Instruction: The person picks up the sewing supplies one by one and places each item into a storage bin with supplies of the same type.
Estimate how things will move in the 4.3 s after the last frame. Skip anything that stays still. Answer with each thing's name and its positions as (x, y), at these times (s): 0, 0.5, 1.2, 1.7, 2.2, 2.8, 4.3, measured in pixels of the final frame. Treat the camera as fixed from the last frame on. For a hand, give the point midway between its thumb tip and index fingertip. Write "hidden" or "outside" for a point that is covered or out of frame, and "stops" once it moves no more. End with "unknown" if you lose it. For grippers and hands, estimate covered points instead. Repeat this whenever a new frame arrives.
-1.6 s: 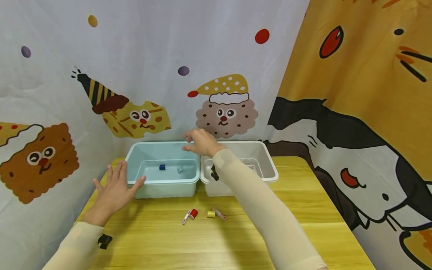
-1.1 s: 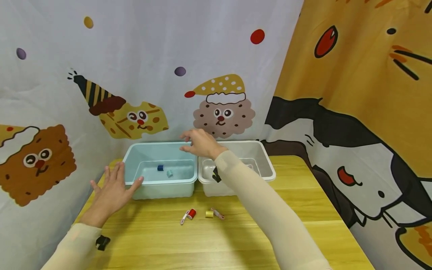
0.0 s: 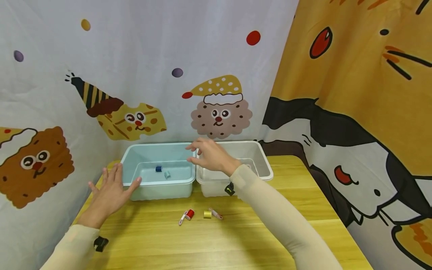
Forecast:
right hand: (187, 156) (195, 162) (207, 173) (215, 182) (220, 193) (221, 205) (217, 215)

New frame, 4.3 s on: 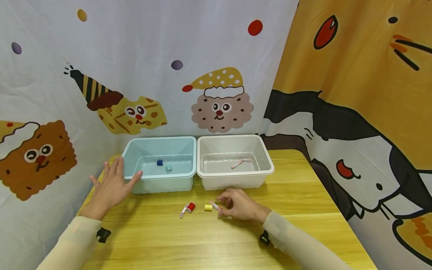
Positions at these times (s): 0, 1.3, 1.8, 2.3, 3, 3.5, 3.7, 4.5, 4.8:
pink and white seam ripper: (216, 207) (218, 205) (219, 203) (219, 201) (218, 196) (219, 192) (220, 189) (223, 174) (225, 167)
right hand: (218, 208) (220, 208) (223, 207) (224, 203) (224, 199) (226, 195) (226, 192) (228, 177) (231, 170)

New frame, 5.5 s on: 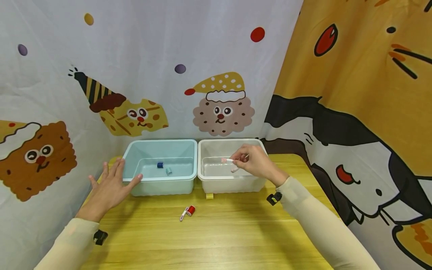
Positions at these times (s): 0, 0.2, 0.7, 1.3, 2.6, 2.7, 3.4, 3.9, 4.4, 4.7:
pink and white seam ripper: (228, 160) (229, 156) (229, 150) (227, 145) (223, 166) stops
right hand: (234, 162) (234, 159) (234, 153) (232, 147) (229, 144) (229, 144) (230, 143) (230, 151) (227, 164) (227, 172)

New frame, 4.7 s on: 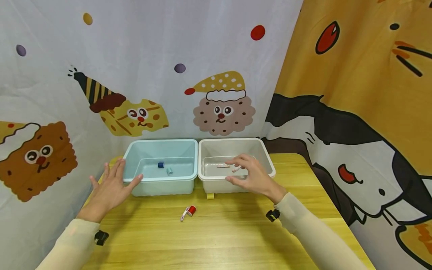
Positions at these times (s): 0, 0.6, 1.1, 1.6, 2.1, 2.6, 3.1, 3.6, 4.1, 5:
yellow thread spool: (210, 196) (210, 196) (210, 196) (210, 196) (210, 196) (211, 196) (211, 201) (211, 205) stops
right hand: (227, 172) (224, 187) (221, 196) (218, 201) (215, 203) (212, 205) (210, 206) (211, 208) stops

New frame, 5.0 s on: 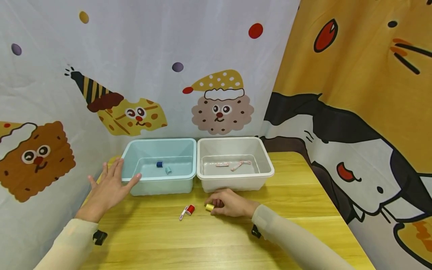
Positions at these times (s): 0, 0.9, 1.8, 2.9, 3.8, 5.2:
yellow thread spool: (210, 207) (210, 205) (210, 201) (205, 193) (198, 173) (184, 150)
right hand: (208, 210) (209, 208) (209, 204) (205, 195) (198, 175) (183, 152)

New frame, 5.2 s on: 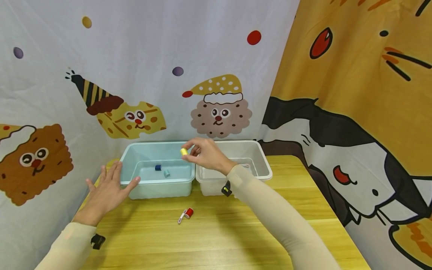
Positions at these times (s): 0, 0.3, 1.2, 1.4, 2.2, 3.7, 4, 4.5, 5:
yellow thread spool: (184, 152) (182, 148) (180, 142) (180, 141) (188, 171) stops
right hand: (183, 155) (181, 151) (178, 144) (178, 143) (179, 146) (189, 166) (195, 173) (197, 187) (195, 199)

